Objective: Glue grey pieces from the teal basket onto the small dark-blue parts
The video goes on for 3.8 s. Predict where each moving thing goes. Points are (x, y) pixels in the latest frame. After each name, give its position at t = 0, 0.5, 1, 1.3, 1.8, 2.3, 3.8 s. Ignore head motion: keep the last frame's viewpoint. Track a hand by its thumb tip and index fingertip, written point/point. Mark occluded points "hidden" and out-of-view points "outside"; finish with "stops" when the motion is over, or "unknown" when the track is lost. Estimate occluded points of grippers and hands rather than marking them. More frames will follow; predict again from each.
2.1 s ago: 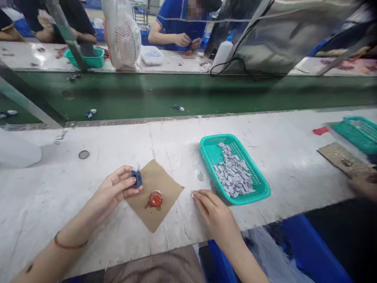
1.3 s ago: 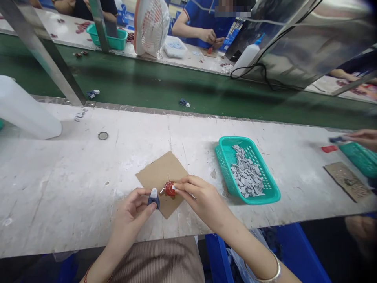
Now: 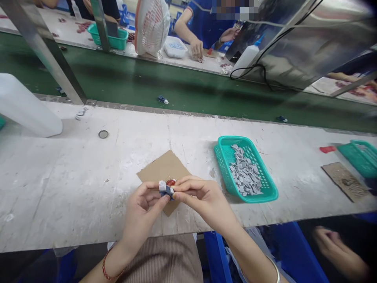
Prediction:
small dark-blue part: (166, 189) (162, 183) (124, 97) (133, 89) (124, 87) (109, 84) (109, 84)
small dark-blue part: (163, 100) (163, 100) (163, 100) (163, 100) (142, 89) (150, 142) (146, 196)
small grey piece: (172, 191) (163, 190) hidden hidden hidden hidden hidden
small grey piece: hidden hidden hidden hidden hidden (189, 179) (172, 185)
left hand: (169, 194)/(163, 188) (170, 187)/(168, 179) (131, 102)/(126, 102) (133, 91)/(132, 96) (140, 96)/(142, 95) (149, 136)/(148, 140) (150, 188)/(151, 198)
right hand: (173, 194)/(172, 194) (165, 198)/(165, 192) (258, 164)/(249, 160) (236, 165)/(231, 167) (234, 163)/(230, 164) (195, 180)/(188, 179) (177, 186)/(171, 189)

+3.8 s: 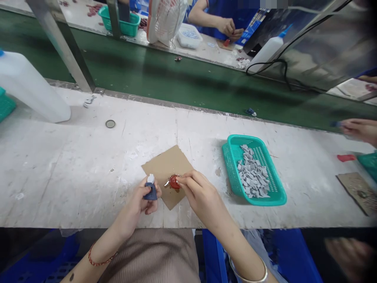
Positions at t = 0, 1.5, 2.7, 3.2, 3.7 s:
small dark-blue part: (150, 189) (174, 188) (131, 91) stops
small dark-blue part: (252, 112) (252, 112) (223, 104) (180, 136) (180, 136)
white glue bottle with blue nozzle: (31, 89) (31, 89) (31, 89) (31, 89) (110, 158)
small grey piece: (177, 180) (183, 194) hidden hidden hidden
left hand: (156, 182)/(156, 191) (186, 195)/(185, 176) (228, 105)/(225, 102) (115, 100)/(63, 68) (115, 143)/(118, 140)
right hand: (182, 182)/(176, 185) (183, 194)/(187, 194) unknown

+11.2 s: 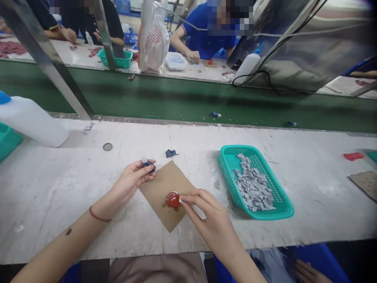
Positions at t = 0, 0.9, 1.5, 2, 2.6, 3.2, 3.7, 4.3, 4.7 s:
small dark-blue part: (148, 166) (168, 192) (164, 192) (162, 180) (145, 107) (134, 107) stops
small dark-blue part: (216, 115) (216, 115) (216, 115) (216, 115) (216, 115) (183, 106) (165, 158) (146, 195) (158, 200)
small grey piece: (180, 200) (181, 189) (171, 195) hidden hidden hidden hidden hidden hidden
small grey piece: hidden hidden hidden hidden hidden (210, 191) (195, 191) (177, 200) (184, 198)
left hand: (153, 165)/(156, 162) (172, 196)/(170, 192) (169, 196)/(171, 192) (168, 182)/(167, 173) (145, 111)/(145, 107) (176, 109)/(175, 108) (153, 158)/(157, 154) (148, 194)/(150, 190) (164, 200)/(165, 192)
right hand: (185, 202)/(179, 201) (182, 191)/(181, 187) (172, 195)/(171, 195) (195, 188)/(188, 186) (242, 170)/(237, 172) (215, 187)/(210, 189) (200, 196)/(194, 193) (182, 204)/(175, 201) (185, 197)/(183, 195)

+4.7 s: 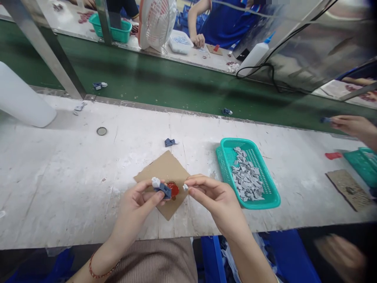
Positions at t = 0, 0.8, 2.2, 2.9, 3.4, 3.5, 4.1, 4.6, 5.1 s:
small dark-blue part: (163, 189) (175, 188) hidden (132, 88) (132, 88) (132, 88) (132, 88) (132, 88) hidden
small dark-blue part: (227, 112) (227, 112) (227, 112) (208, 94) (163, 151) (158, 161) (154, 192) (170, 193) (176, 193)
small grey piece: (186, 187) (180, 192) hidden hidden hidden hidden hidden hidden hidden
small grey piece: hidden hidden (215, 187) (208, 195) (203, 194) (202, 193) (180, 189) (189, 187) (184, 194)
left hand: (165, 189)/(165, 181) (178, 191)/(177, 180) (155, 95)/(152, 90) (187, 101)/(187, 99) (158, 150)/(156, 149) (154, 159)/(154, 158) (154, 193)/(155, 189) (172, 193)/(171, 189) (180, 197)/(178, 191)
right hand: (187, 187)/(184, 184) (183, 191)/(180, 193) (226, 191)/(215, 189) (215, 201)/(205, 194) (210, 200)/(203, 195) (209, 199)/(202, 194) (183, 190)/(178, 188) (190, 187)/(188, 186) (185, 196)/(183, 193)

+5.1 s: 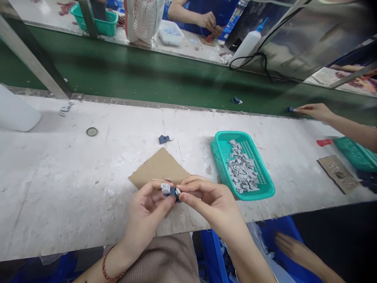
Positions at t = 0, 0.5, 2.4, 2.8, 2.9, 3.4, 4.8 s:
small dark-blue part: (171, 191) (172, 191) (110, 91) stops
small dark-blue part: (237, 101) (237, 101) (237, 101) (232, 82) (233, 82) (150, 147) (167, 188)
small grey piece: hidden hidden hidden hidden hidden (197, 186) (173, 191)
left hand: (175, 195)/(173, 189) (175, 193)/(177, 182) (202, 96)/(202, 91) (213, 91)/(210, 88) (206, 89)/(205, 91) (148, 150)/(146, 148) (170, 191)/(171, 180)

